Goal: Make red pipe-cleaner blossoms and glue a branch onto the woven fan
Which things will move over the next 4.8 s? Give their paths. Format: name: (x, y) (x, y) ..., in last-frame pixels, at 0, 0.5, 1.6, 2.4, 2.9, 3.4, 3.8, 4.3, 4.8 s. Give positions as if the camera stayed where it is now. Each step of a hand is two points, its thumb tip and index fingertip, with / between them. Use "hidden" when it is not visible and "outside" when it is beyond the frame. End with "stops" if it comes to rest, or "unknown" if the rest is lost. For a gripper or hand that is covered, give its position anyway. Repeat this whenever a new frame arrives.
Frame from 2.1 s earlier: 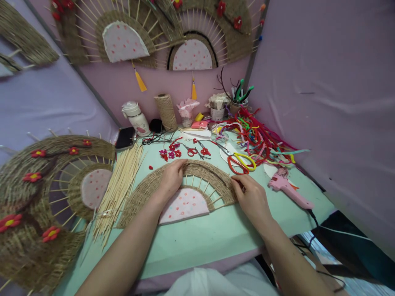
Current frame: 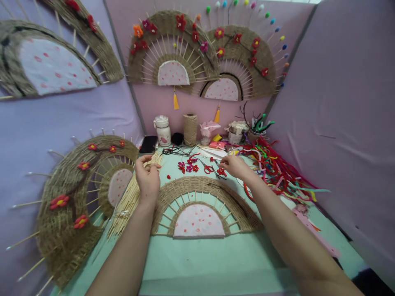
long forked brown branch: hidden (176, 152) (182, 154) (186, 152) (177, 150) (187, 160) (173, 158) (179, 160) (167, 158)
left hand: (155, 166)/(150, 158) (153, 167)/(147, 161) (175, 160)/(179, 158) (179, 153)/(179, 153) (179, 155)/(175, 153) (188, 168)/(185, 166) (176, 164)/(172, 163) (180, 168)/(175, 166) (172, 162)/(166, 162)
right hand: (220, 164)/(220, 165) (203, 150)/(206, 149) (215, 135)/(215, 140) (244, 150)/(243, 154) (240, 154)/(245, 150) (236, 157)/(234, 151) (243, 159)/(242, 165) (243, 164)/(242, 167) (234, 156)/(230, 155)

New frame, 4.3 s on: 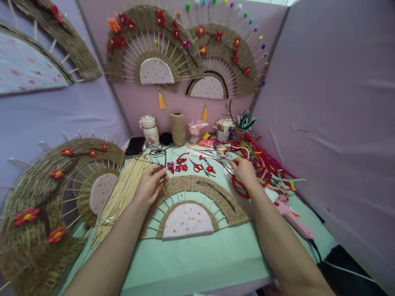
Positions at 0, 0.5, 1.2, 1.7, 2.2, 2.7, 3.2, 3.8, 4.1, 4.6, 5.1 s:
long forked brown branch: (165, 161) (153, 160) (191, 167) (188, 178) (197, 182) (199, 178) (192, 175) (194, 178) (197, 178) (198, 178) (198, 183)
left hand: (167, 169)/(161, 168) (158, 164)/(153, 164) (189, 169)/(190, 175) (184, 176)/(185, 177) (185, 179)/(185, 179) (187, 176)/(187, 178) (170, 172)/(171, 171) (176, 179)/(179, 179) (171, 176)/(176, 177) (169, 177)/(174, 179) (175, 182)/(178, 185)
right hand: (230, 161)/(229, 164) (222, 154)/(218, 153) (205, 158)/(199, 159) (217, 171)/(215, 174) (220, 181)/(221, 187) (215, 187)/(215, 190) (218, 184)/(217, 187) (219, 190)/(219, 195) (225, 179)/(223, 184) (228, 183)/(229, 188) (235, 177)/(237, 182)

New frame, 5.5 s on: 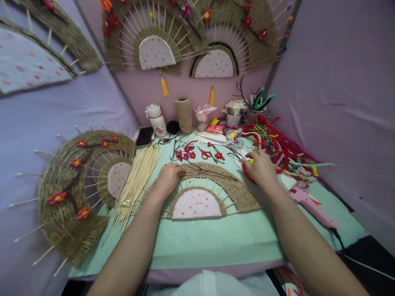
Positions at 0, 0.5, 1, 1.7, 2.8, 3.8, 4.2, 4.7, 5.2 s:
long forked brown branch: (206, 171) (203, 171) (202, 171) (195, 171) (195, 173) (198, 172) (202, 172) (203, 171) (200, 160)
left hand: (183, 171)/(185, 174) (182, 172)/(185, 175) (179, 173)/(183, 174) (168, 166)/(171, 166) (169, 165)/(172, 165) (169, 164)/(172, 163) (175, 162)/(175, 164) (180, 171)/(178, 171) (168, 158)/(170, 157)
right hand: (241, 158)/(244, 158) (229, 176)/(227, 178) (229, 179)/(227, 180) (230, 178)/(228, 180) (233, 173)/(232, 178) (236, 178)/(235, 180) (236, 176)/(233, 178) (234, 174)/(232, 175) (231, 172)/(229, 173)

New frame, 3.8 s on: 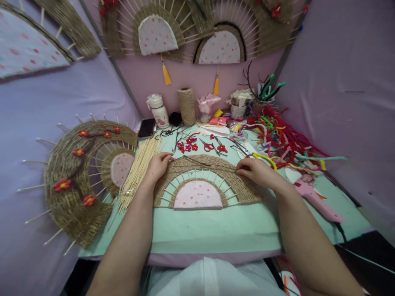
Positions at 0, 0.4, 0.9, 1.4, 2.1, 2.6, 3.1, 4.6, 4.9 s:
dark brown pipe-cleaner branch: (232, 171) (232, 171) (232, 171) (232, 171) (232, 171) (232, 159) (215, 159) stops
long forked brown branch: (199, 163) (203, 163) (204, 162) (201, 150) (190, 129) (180, 135) stops
left hand: (171, 155)/(173, 155) (177, 153)/(177, 155) (182, 163)/(180, 162) (169, 149)/(171, 148) (184, 125)/(182, 125) (200, 140)/(197, 136) (198, 157)/(203, 157) (193, 158)/(196, 149) (190, 155)/(195, 150)
right hand: (238, 170)/(237, 173) (238, 169)/(235, 170) (237, 166)/(234, 168) (233, 164)/(231, 165) (252, 160)/(254, 165) (239, 162)/(239, 166) (228, 166)/(229, 169) (234, 165)/(235, 168) (234, 163)/(233, 163)

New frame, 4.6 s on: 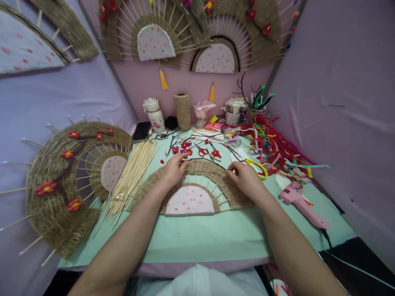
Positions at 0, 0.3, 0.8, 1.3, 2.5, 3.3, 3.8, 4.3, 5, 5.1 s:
dark brown pipe-cleaner branch: (210, 162) (209, 164) (209, 169) (210, 173) (214, 167) (212, 167) (212, 167) (212, 168) (217, 172) (217, 172)
left hand: (187, 163)/(190, 154) (184, 160)/(189, 155) (188, 164)/(193, 160) (193, 166)/(198, 164) (191, 165)/(200, 159) (193, 165)/(198, 160) (191, 165)/(197, 163) (189, 166)/(198, 163) (176, 158)/(181, 152) (171, 155)/(175, 150)
right hand: (227, 171)/(228, 174) (227, 169)/(226, 169) (230, 174)/(228, 176) (230, 179)/(229, 178) (232, 175)/(229, 178) (230, 177)/(232, 181) (228, 178)/(231, 183) (228, 178)/(231, 183) (229, 172)/(232, 179) (229, 171)/(232, 178)

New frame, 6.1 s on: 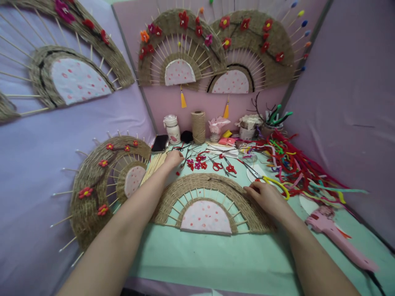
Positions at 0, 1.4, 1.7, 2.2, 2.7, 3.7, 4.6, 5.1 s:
short brown twig: (226, 162) (226, 161) (229, 157) (228, 180) (226, 180) (222, 182) (222, 176) (221, 177)
left hand: (183, 159)/(184, 159) (225, 167)/(226, 170) (223, 158)/(224, 158) (219, 177)/(218, 175) (217, 179)/(214, 177) (216, 186)/(214, 182) (205, 180)/(205, 183) (203, 181)/(202, 183)
right hand: (246, 186)/(249, 194) (267, 183)/(270, 187) (265, 182)/(268, 185) (240, 188)/(242, 191) (244, 189)/(243, 192) (233, 184)/(234, 188) (237, 181)/(241, 186) (240, 183)/(243, 188)

